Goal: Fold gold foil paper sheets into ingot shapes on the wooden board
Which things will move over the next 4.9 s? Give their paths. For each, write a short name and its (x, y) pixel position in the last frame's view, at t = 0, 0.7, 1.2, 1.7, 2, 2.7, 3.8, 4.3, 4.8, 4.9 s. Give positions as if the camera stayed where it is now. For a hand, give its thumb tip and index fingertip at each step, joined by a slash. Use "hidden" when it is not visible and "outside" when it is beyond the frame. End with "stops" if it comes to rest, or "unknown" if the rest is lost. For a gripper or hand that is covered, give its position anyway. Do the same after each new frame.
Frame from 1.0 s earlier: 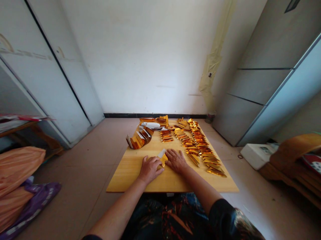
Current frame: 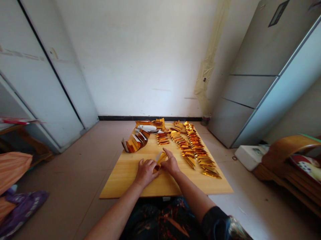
left hand: (159, 172)/(158, 168) (156, 167)/(158, 167) (155, 168)/(157, 167) (151, 167)/(156, 168) (150, 168)/(154, 170) (150, 169)/(154, 170) (152, 170)/(158, 168) stops
right hand: (164, 162)/(163, 149) (166, 165)/(161, 161) (160, 166)/(158, 167) (159, 163)/(159, 165) (159, 161)/(160, 162) stops

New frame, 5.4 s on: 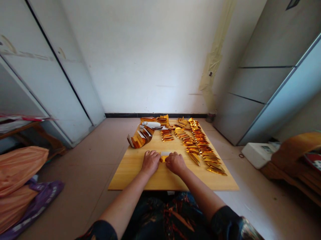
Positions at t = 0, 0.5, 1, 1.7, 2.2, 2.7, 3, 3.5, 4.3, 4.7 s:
right hand: (168, 163)/(166, 163) (167, 165)/(166, 165) (166, 164)/(168, 165) (166, 162)/(168, 163) (168, 162)/(168, 162) (168, 158)/(169, 160) (168, 157)/(169, 159) (169, 158)/(169, 158) (170, 157)/(169, 158) (168, 156)/(166, 155)

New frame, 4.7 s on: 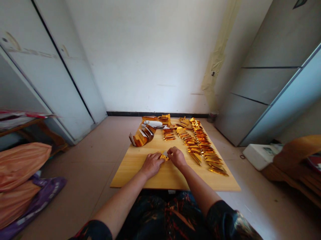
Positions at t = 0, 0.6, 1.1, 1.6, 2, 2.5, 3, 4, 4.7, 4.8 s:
left hand: (161, 162)/(165, 161) (161, 162)/(165, 161) (161, 159)/(163, 157) (158, 160)/(161, 161) (160, 163)/(162, 160) (159, 163)/(163, 154) (159, 163)/(163, 154) (159, 163)/(163, 153) (159, 163)/(161, 160) (159, 163)/(162, 159)
right hand: (170, 155)/(167, 154) (167, 157)/(167, 155) (168, 161)/(165, 162) (167, 166)/(165, 164) (165, 163)/(165, 165) (166, 162)/(163, 165) (163, 162)/(163, 164) (163, 161)/(163, 161) stops

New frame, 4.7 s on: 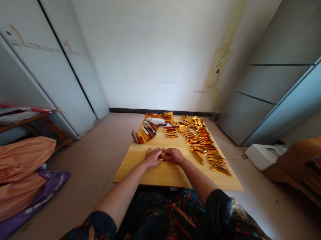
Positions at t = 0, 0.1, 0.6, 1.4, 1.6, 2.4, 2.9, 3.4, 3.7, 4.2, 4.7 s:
left hand: (161, 160)/(163, 157) (161, 160)/(164, 156) (162, 161)/(163, 157) (162, 160)/(164, 156) (163, 159)/(164, 151) (157, 157)/(161, 156) (157, 158)/(161, 156) (161, 156)/(161, 155) (162, 155)/(161, 156) (158, 152)/(162, 150) (159, 149)/(160, 147)
right hand: (164, 158)/(165, 157) (164, 157)/(165, 157) (169, 155)/(168, 155) (168, 156)/(166, 157) (165, 158)/(163, 159) (165, 157)/(166, 159) (166, 158)/(167, 158) (168, 154)/(169, 155) (168, 153)/(169, 155) (170, 152)/(168, 152) (170, 149)/(170, 149)

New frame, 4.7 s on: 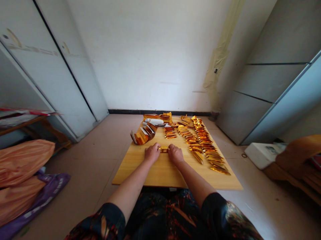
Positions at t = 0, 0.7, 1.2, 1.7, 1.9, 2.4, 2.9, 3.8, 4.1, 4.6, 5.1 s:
left hand: (158, 150)/(159, 148) (158, 150)/(159, 150) (159, 151)/(160, 151) (157, 152)/(160, 151) (156, 153)/(160, 149) (154, 153)/(158, 151) (157, 154)/(158, 154) (158, 151)/(157, 154) (158, 152)/(157, 155) (158, 153)/(157, 153) (159, 153)/(157, 152)

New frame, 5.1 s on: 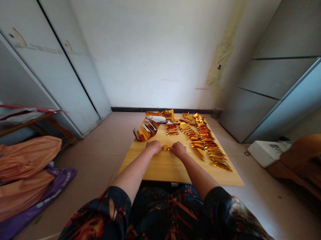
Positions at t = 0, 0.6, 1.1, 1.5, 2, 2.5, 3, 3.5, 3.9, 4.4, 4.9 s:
left hand: (161, 149)/(159, 148) (162, 150)/(159, 147) (162, 148)/(165, 148) stops

